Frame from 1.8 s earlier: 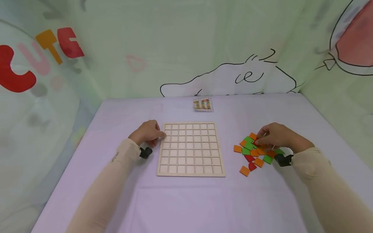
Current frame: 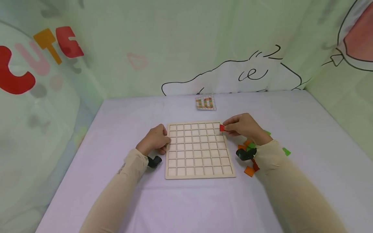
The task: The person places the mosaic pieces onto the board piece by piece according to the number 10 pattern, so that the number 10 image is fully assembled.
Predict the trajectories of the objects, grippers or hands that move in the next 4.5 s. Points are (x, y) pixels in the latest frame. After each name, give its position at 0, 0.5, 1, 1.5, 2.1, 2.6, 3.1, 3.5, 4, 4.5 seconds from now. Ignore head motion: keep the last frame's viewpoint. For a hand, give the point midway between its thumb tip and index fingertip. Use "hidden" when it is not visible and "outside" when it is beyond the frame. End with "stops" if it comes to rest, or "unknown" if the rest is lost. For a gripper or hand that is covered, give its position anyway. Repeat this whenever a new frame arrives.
red quarter-circle tile: (222, 128) (214, 130) (211, 131) stops
orange square tile: (257, 135) (257, 135) (257, 135) (257, 135) hidden hidden (255, 135) (253, 135) (234, 127) (210, 129)
right hand: (232, 126) (223, 128) (220, 129) (219, 129) (231, 128) (261, 133) (265, 137) (263, 136) (243, 124) (220, 126)

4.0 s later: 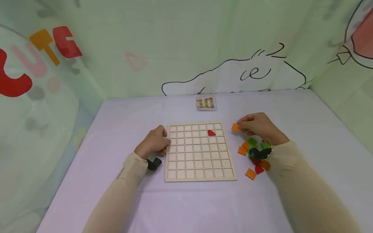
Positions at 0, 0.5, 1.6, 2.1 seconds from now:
orange square tile: (235, 127) (211, 130) (204, 133) (204, 133)
right hand: (245, 124) (221, 127) (213, 128) (222, 126)

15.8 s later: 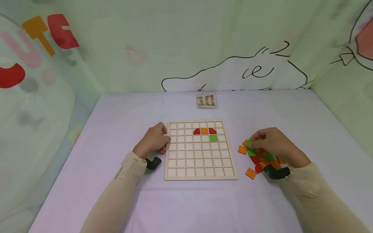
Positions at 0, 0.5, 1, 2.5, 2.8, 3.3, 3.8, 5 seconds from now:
green square tile: (249, 144) (225, 139) (205, 137) (197, 138) stops
orange square tile: (245, 142) (245, 142) (245, 142) (245, 142) (245, 142) (246, 143) (246, 143) (228, 141)
right hand: (255, 143) (234, 136) (216, 134) (208, 135) (210, 134) (246, 133) (253, 145) (237, 137)

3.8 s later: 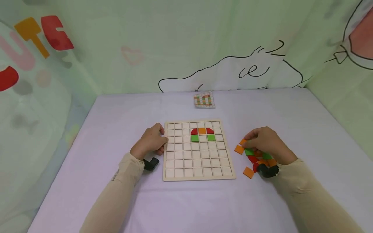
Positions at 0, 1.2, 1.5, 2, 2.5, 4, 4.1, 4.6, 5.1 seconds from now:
orange square tile: (244, 142) (226, 140) (217, 142) (213, 144) (213, 144) (213, 147) (213, 147) (213, 147) hidden
orange square tile: (239, 150) (239, 150) (239, 150) (239, 150) (239, 150) (237, 153) (237, 153) (225, 146) (208, 145)
right hand: (250, 144) (234, 137) (226, 139) (223, 141) (222, 141) (245, 153) (245, 151) (232, 141) (216, 140)

